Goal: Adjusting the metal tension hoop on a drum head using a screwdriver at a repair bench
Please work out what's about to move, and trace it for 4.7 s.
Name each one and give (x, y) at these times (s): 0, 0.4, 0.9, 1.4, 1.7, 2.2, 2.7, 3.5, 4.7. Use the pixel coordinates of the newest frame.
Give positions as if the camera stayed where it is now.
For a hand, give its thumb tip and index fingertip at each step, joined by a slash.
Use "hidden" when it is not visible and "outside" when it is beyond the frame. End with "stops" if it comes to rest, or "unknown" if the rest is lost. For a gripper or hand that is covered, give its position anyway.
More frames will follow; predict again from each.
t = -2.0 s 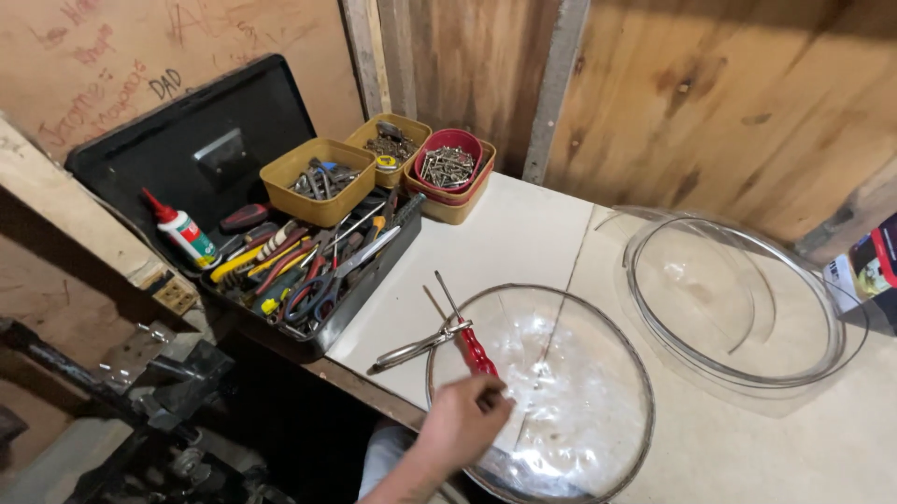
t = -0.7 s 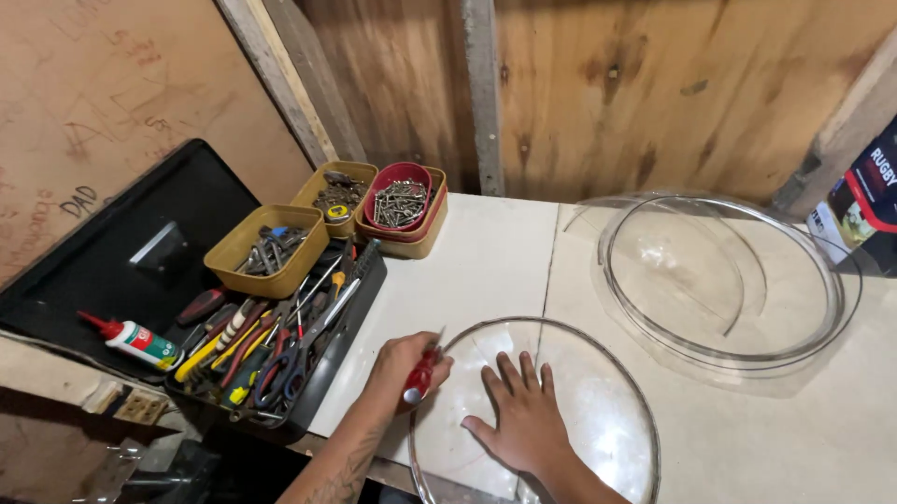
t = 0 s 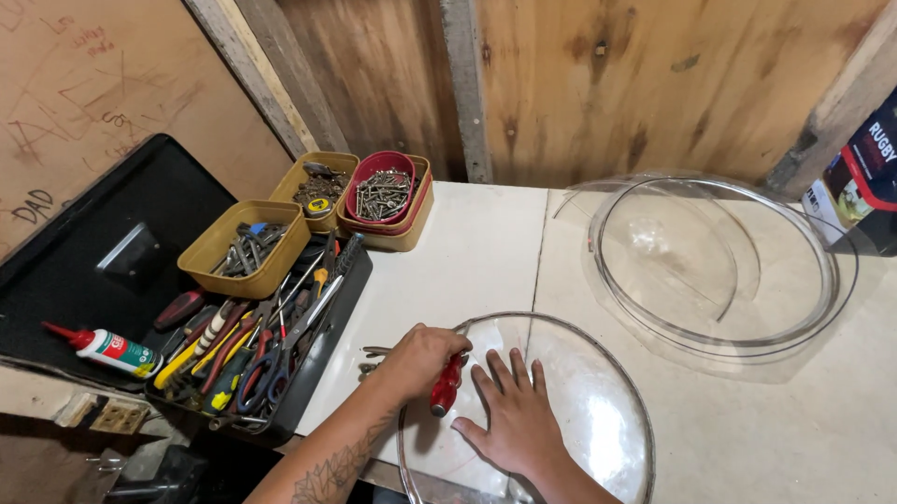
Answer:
red-handled screwdriver clamped in locking pliers: (450, 371) (453, 356) (457, 354) (450, 355) (450, 360) (448, 363) (447, 372) (445, 370) (452, 357)
left hand: (446, 362)/(464, 354) (444, 358)/(450, 358) (468, 358)/(456, 341) (463, 362)/(454, 348) (460, 361)/(454, 345) (460, 355)/(456, 346) (462, 352)/(458, 346) (465, 355)/(461, 346) (473, 351)/(468, 339)

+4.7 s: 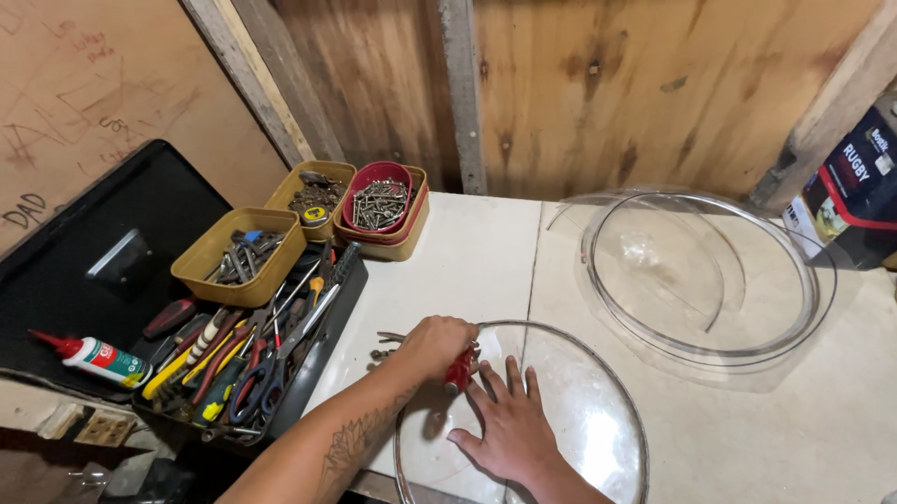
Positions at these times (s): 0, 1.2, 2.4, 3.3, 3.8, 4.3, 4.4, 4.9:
red-handled screwdriver clamped in locking pliers: (460, 364) (465, 358) (437, 389) (447, 387) (451, 387) (458, 382) (456, 373) (457, 370)
left hand: (469, 361)/(464, 349) (476, 358)/(466, 345) (445, 387)/(436, 377) (450, 375)/(446, 370) (457, 373)/(452, 368) (462, 367)/(456, 362) stops
right hand: (447, 431)/(467, 379) (446, 431)/(466, 378) (444, 469)/(448, 406) stops

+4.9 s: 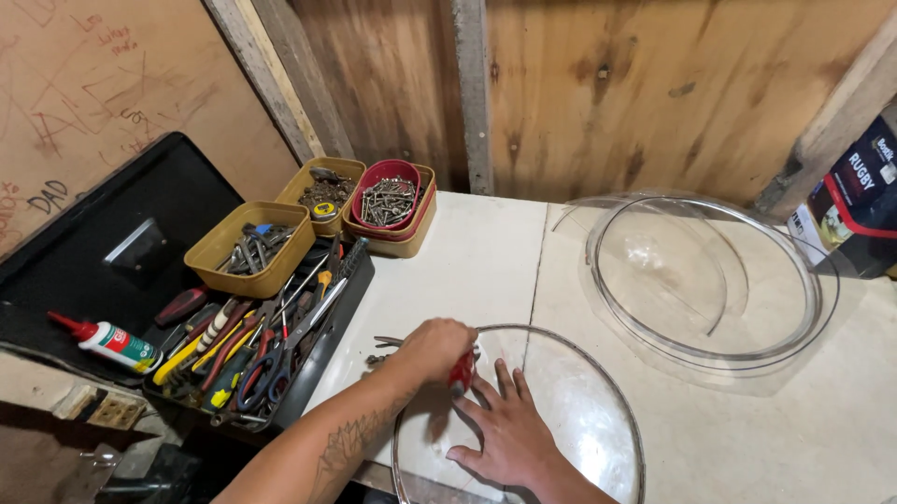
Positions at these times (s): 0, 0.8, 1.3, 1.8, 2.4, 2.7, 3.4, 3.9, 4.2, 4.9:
red-handled screwdriver clamped in locking pliers: (461, 365) (462, 363) (464, 366) (468, 371) (468, 363) (472, 366) (473, 375) (476, 380) (449, 388) (453, 387)
clear drum head with metal hoop: (519, 431) (519, 430) (518, 429) (518, 428) (518, 427) (517, 427) (519, 424) (520, 428) (515, 441) (512, 449)
right hand: (446, 454)/(451, 397) (447, 453)/(451, 395) (447, 453)/(455, 396) (446, 451)/(454, 395) (446, 451)/(453, 397) (448, 450)/(454, 396) (445, 448)/(456, 387) (450, 452)/(454, 390) (451, 443)/(465, 394) (456, 428)/(471, 378)

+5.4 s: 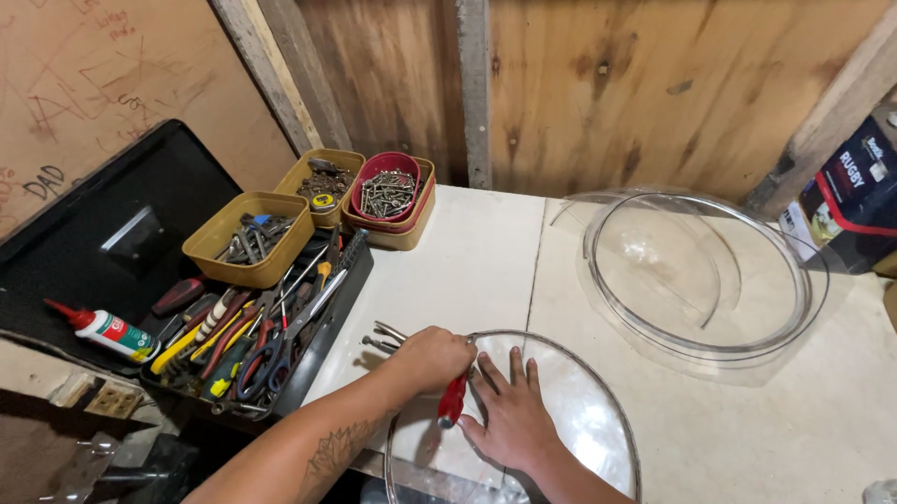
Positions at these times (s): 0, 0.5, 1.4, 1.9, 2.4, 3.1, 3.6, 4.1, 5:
red-handled screwdriver clamped in locking pliers: (455, 386) (460, 374) (463, 384) (464, 378) (466, 372) (468, 380) stops
left hand: (462, 366)/(458, 361) (459, 363)/(460, 357) (467, 364)/(465, 361) (472, 365)/(467, 360) (464, 359)/(466, 355) (472, 364)/(469, 361) (474, 359)/(473, 356) stops

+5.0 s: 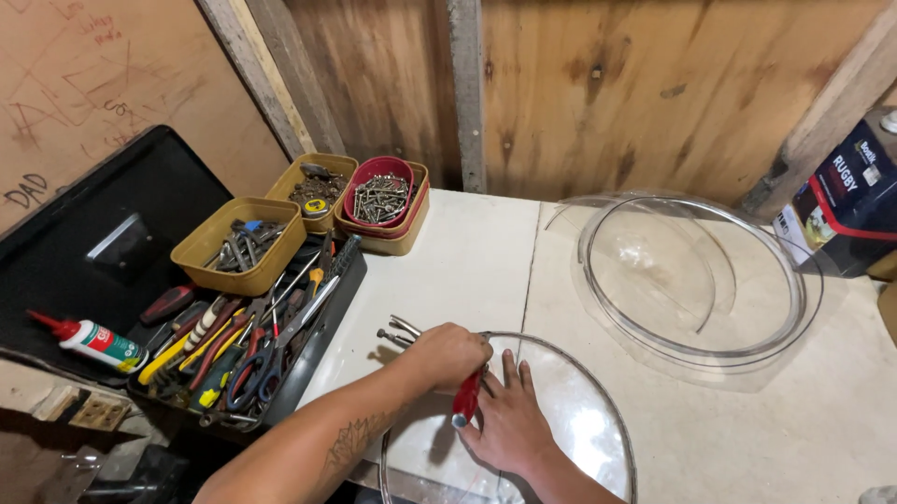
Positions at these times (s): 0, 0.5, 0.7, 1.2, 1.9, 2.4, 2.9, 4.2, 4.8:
red-handled screwdriver clamped in locking pliers: (468, 385) (473, 378) (468, 386) (473, 384) (474, 371) (478, 362) (479, 368) (474, 420) (474, 420)
left hand: (473, 363)/(472, 361) (477, 365)/(473, 361) (474, 371)/(476, 361) (479, 365)/(477, 359) (474, 360)/(476, 355) (482, 358)/(477, 355) (486, 361)/(482, 353) (541, 453)/(532, 379) (480, 430)/(508, 409)
right hand: (454, 420)/(464, 372) (453, 420)/(465, 370) (457, 420)/(464, 380) (454, 417)/(467, 375) (455, 417)/(467, 366) (457, 418)/(467, 364) (459, 415)/(467, 371) (566, 416)/(542, 402) (551, 472)/(489, 430)

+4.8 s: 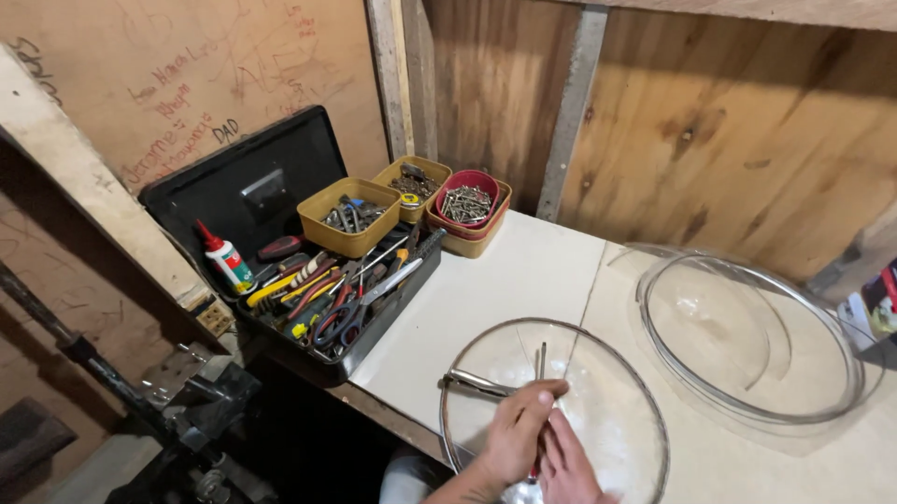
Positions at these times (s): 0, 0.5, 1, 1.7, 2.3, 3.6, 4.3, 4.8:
left hand: (548, 395)/(570, 389) (574, 428)/(623, 430) (567, 423)/(599, 413) outside/(638, 451) outside/(594, 431) outside/(588, 447) outside/(620, 503) (567, 488)/(563, 445)
right hand: (602, 448)/(546, 406) outside/(549, 460) (577, 431)/(576, 383) (569, 463)/(543, 414) (592, 482)/(545, 477) (540, 479)/(537, 482) outside/(523, 474) (586, 457)/(593, 444)

